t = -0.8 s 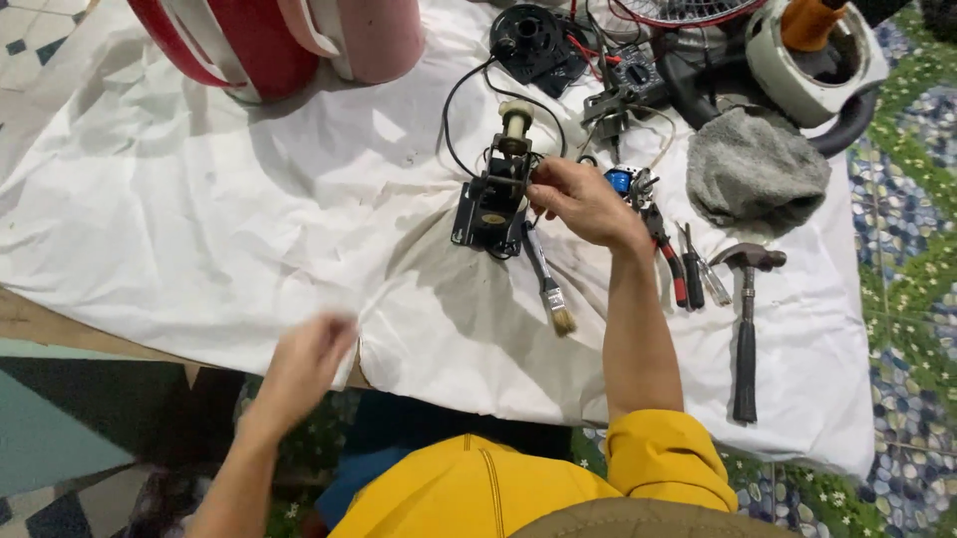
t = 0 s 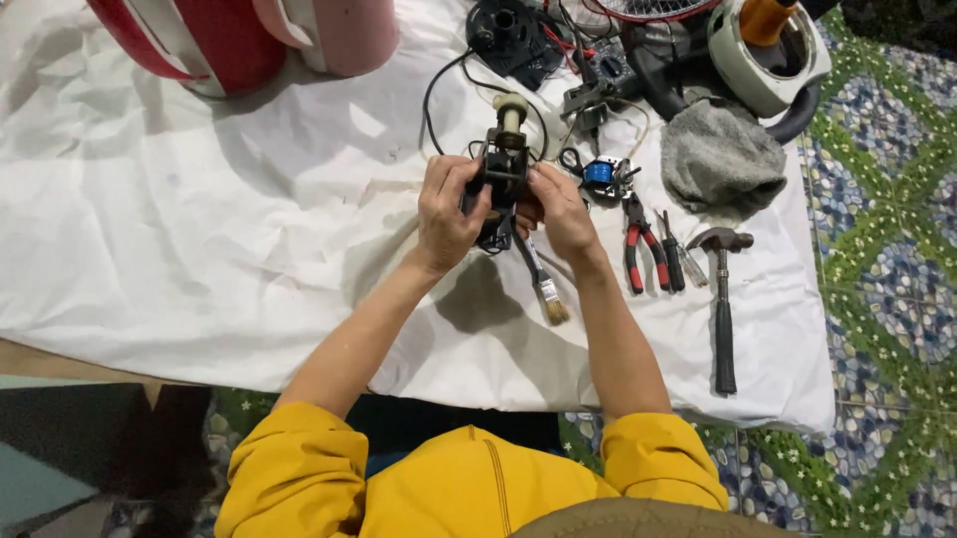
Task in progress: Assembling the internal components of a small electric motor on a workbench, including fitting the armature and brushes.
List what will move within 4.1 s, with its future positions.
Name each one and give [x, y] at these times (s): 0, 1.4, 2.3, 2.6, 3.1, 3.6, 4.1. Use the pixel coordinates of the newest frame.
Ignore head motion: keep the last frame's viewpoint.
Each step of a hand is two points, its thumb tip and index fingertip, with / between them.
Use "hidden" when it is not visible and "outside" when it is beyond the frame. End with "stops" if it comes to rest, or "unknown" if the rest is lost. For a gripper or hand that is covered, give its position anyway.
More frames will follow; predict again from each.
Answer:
black power cord with plug: [568, 158] [554, 180] [562, 198] [552, 180] [552, 196] [545, 191] [588, 198]
left hand: [487, 179]/[481, 168] [502, 215]/[476, 170] [513, 243]/[514, 238] [507, 247]/[511, 244] stops
right hand: [529, 170]/[523, 194] [524, 237]/[524, 229] [580, 196]/[581, 195] [564, 166]/[569, 157] [547, 131]/[540, 125] [542, 174]/[548, 173] [598, 203]/[603, 199]

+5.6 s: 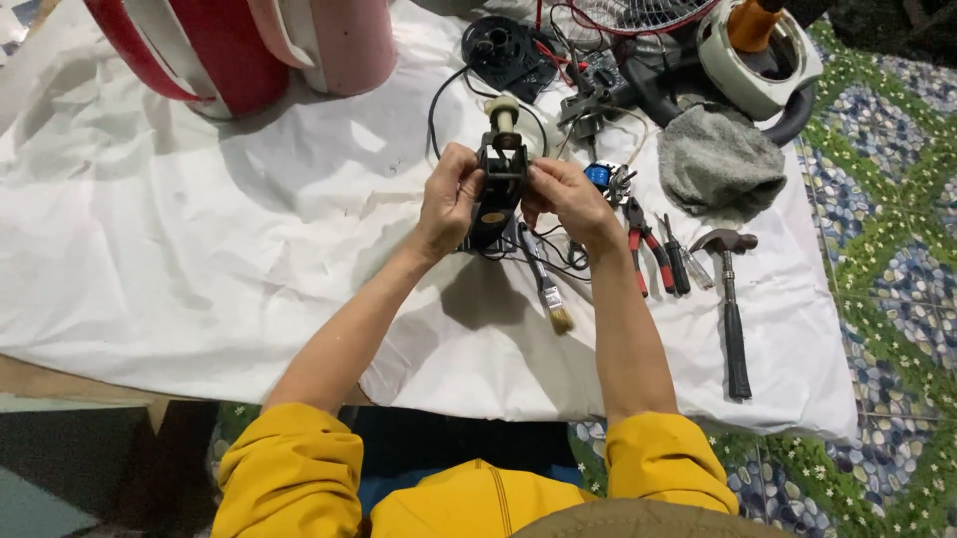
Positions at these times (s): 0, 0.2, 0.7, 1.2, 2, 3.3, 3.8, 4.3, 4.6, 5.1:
right hand: [527, 167]/[524, 189] [522, 169]/[523, 198] [519, 171]/[524, 204] [530, 165]/[530, 196] [519, 174]/[524, 206] [526, 182]/[530, 204] [537, 168]/[536, 197] [518, 187]/[526, 210] [521, 183]/[523, 206] [522, 184]/[532, 202]

